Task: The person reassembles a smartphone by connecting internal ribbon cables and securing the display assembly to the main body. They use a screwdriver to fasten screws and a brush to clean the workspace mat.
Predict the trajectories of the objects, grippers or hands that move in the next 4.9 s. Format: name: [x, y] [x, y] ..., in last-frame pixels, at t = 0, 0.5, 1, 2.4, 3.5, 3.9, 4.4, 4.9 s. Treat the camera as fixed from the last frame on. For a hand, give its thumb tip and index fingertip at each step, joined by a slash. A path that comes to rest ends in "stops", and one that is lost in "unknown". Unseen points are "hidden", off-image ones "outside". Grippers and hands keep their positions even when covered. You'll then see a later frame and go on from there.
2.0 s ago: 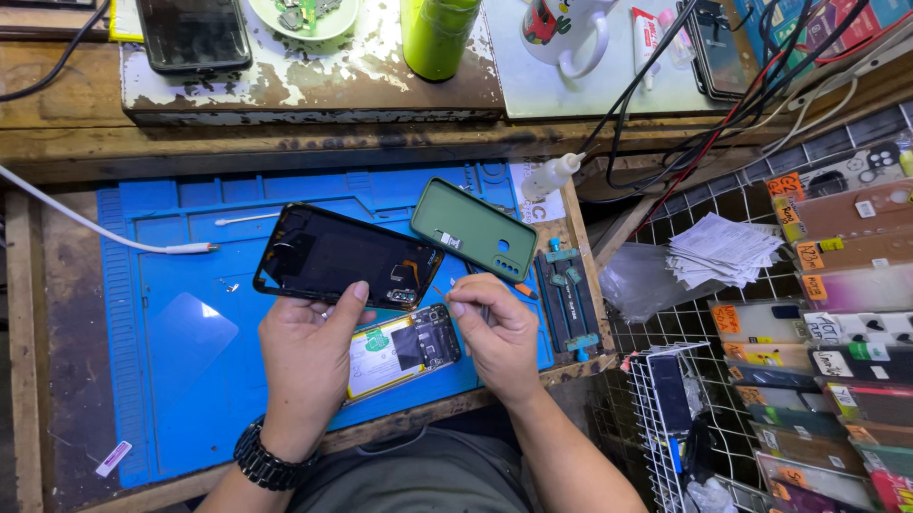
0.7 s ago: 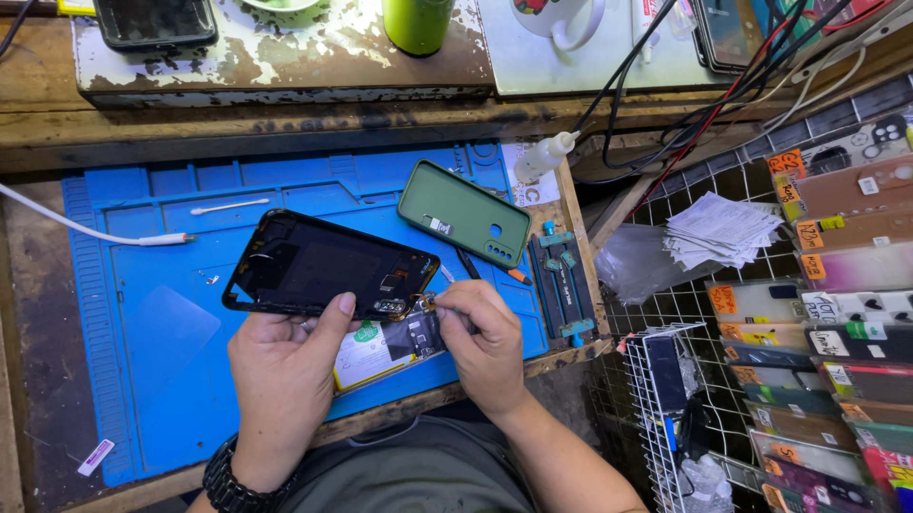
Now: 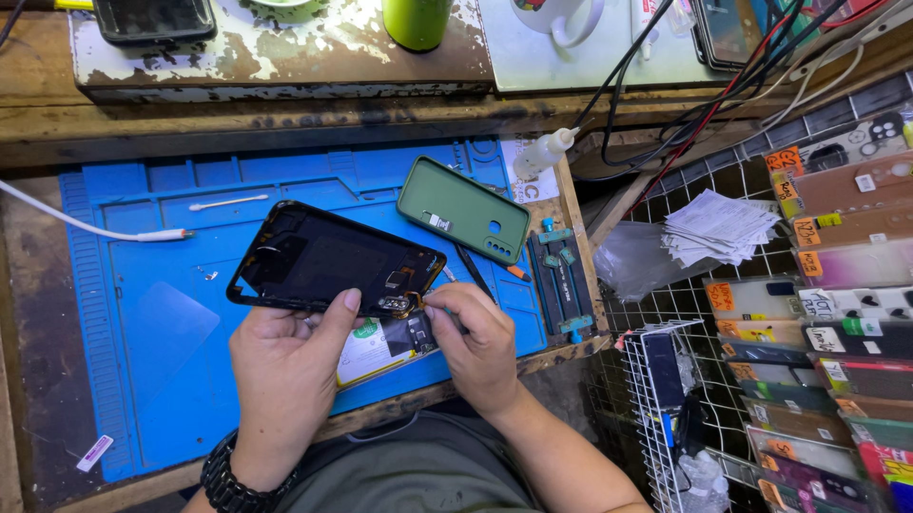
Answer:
black phone back cover: [337, 262] [347, 264] [391, 289] [444, 340] [444, 295] [420, 256] [441, 258] [464, 289]
left hand: [353, 300]/[351, 286] [362, 304]/[361, 297] [388, 325]/[378, 315] [386, 329]/[419, 291] [402, 312]/[426, 288] [418, 295]/[418, 269] [418, 300]/[406, 285] [432, 334]/[434, 316]
right hand: [431, 309]/[431, 298] [438, 314]/[440, 314] [438, 349]/[430, 342] [428, 359]/[432, 343] [458, 338]/[457, 321] [454, 321]/[454, 303] [437, 323]/[438, 313] [442, 355]/[434, 341]

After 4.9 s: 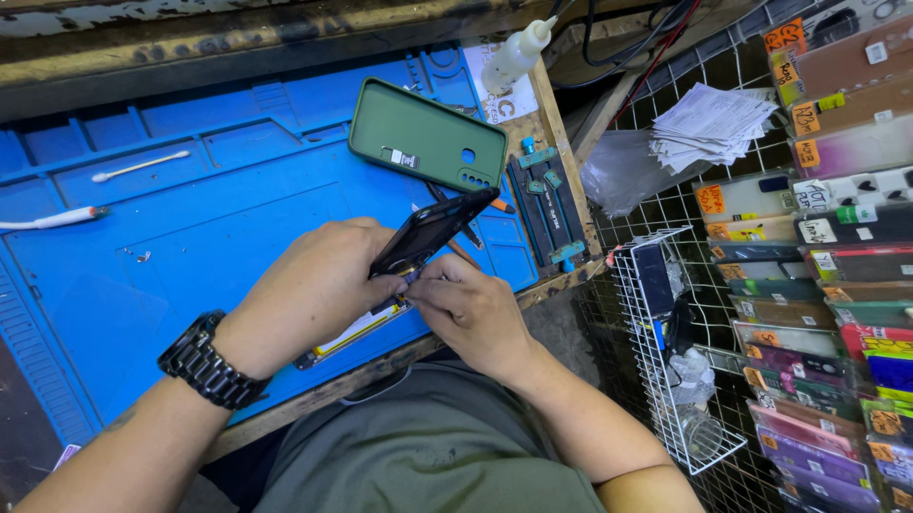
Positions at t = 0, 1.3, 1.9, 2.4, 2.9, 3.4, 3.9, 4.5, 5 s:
black phone back cover: [432, 232] [415, 262] [408, 265] [412, 253] [385, 239] [382, 244] [372, 266] [379, 265] [408, 268]
left hand: [402, 288]/[403, 268] [398, 300]/[378, 208] [402, 295]/[398, 244] [400, 296]/[397, 250] [390, 295]/[375, 277] [392, 296]/[380, 272] [398, 298]/[380, 284] [394, 304]/[376, 278] [399, 309]/[387, 273]
right hand: [418, 307]/[407, 294] [425, 316]/[407, 305] [423, 317]/[407, 296] [418, 344]/[409, 317] [412, 359]/[404, 322] [414, 355]/[408, 312] stops

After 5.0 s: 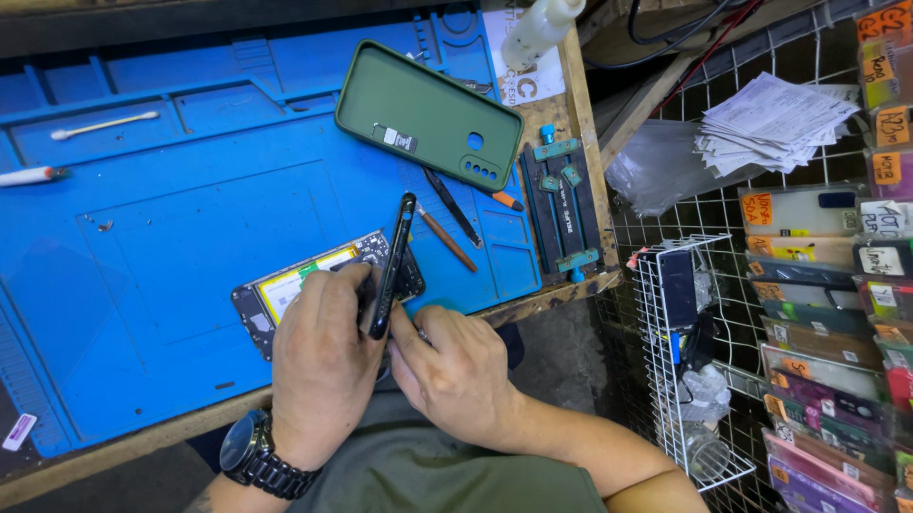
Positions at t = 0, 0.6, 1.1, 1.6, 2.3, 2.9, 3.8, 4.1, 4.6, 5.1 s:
black phone back cover: [392, 265] [377, 251] [386, 250] [395, 251] [354, 235] [376, 233] [372, 212] [387, 226] [434, 241] [434, 245]
left hand: [380, 307]/[367, 269] [375, 295]/[365, 266] [379, 301]/[368, 260] [386, 312]/[370, 263] [385, 303]/[370, 265] [384, 299]/[373, 266] [386, 286]/[372, 263] [386, 291]/[374, 266] [397, 292]/[400, 260] [398, 301]/[409, 270]
right hand: [392, 351]/[388, 306] [394, 351]/[386, 300] [396, 348]/[389, 304] [398, 352]/[390, 310] [400, 355]/[389, 304] [423, 350]/[400, 306] stops

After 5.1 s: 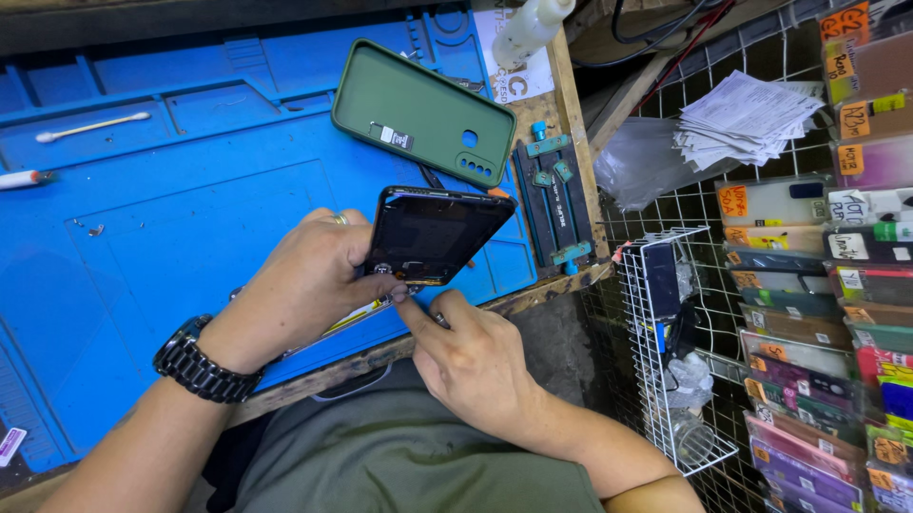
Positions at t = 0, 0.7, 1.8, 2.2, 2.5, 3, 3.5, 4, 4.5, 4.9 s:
black phone back cover: [435, 237] [441, 236] [435, 227] [445, 224] [451, 229] [458, 240] [456, 240] [447, 224] [465, 244] [461, 237]
left hand: [401, 293]/[411, 262] [387, 293]/[398, 269] [385, 284]/[399, 264] [374, 278]/[398, 254] [368, 274]/[397, 256] [370, 281]/[399, 262] [368, 280]/[393, 265] [386, 301]/[409, 256] [395, 288]/[408, 259] [393, 288]/[405, 260]
right hand: [421, 344]/[397, 297] [419, 346]/[392, 304] [410, 310]/[408, 294] [410, 321]/[402, 299] [412, 333]/[395, 301] [409, 336]/[383, 299] stops

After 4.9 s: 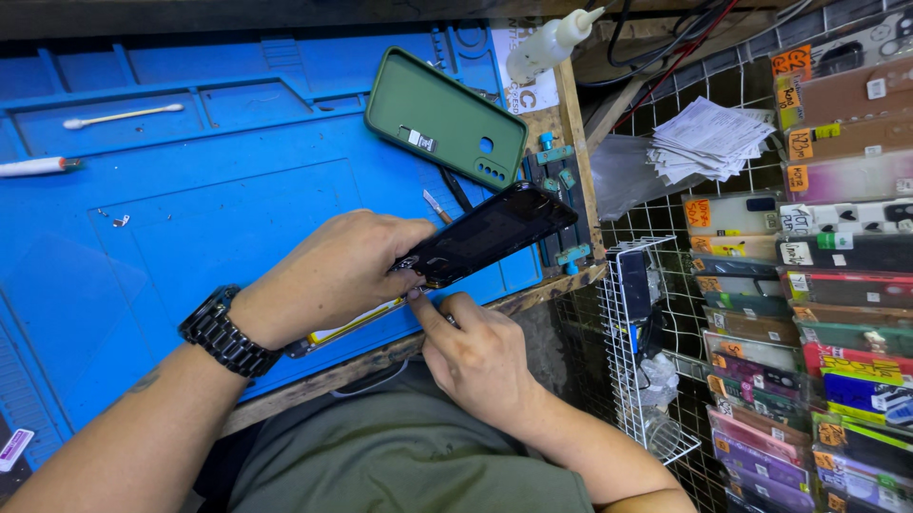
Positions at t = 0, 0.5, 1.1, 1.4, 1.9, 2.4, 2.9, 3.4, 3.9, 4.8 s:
black phone back cover: [485, 234] [480, 230] [482, 229] [476, 226] [483, 228] [475, 221] stops
left hand: [417, 282]/[430, 255] [418, 278]/[428, 254] [415, 279]/[416, 254] [415, 290]/[409, 257] [420, 282]/[418, 245] [416, 281]/[410, 247] stops

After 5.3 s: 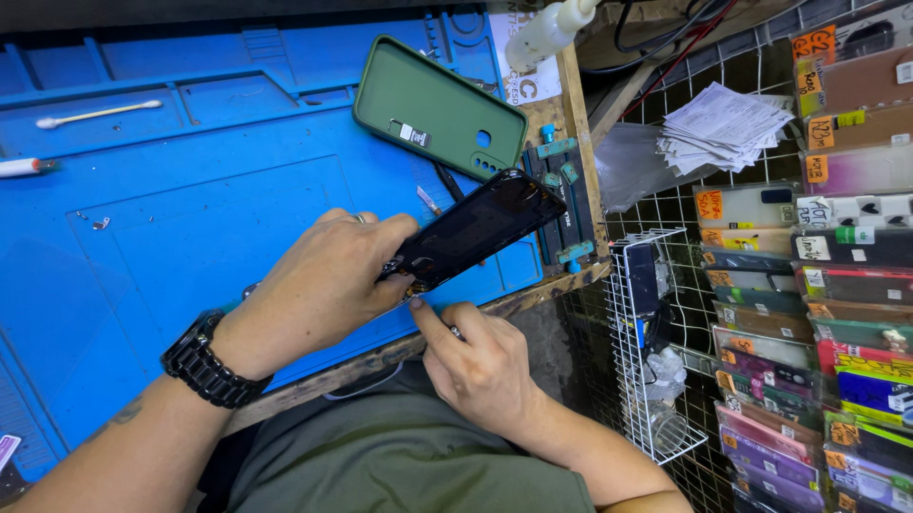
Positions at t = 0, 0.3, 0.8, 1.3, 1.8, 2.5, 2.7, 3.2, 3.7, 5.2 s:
black phone back cover: [476, 229] [476, 231] [478, 234] [489, 243] [495, 268] [479, 239] [452, 223] [472, 266] stops
left hand: [406, 283]/[401, 252] [405, 280]/[401, 254] [403, 281]/[407, 252] [407, 285]/[404, 262] [410, 284]/[405, 266] [412, 292]/[407, 257] [411, 306]/[405, 257] [409, 291]/[408, 258] [408, 289]/[404, 259] [402, 286]/[401, 253]

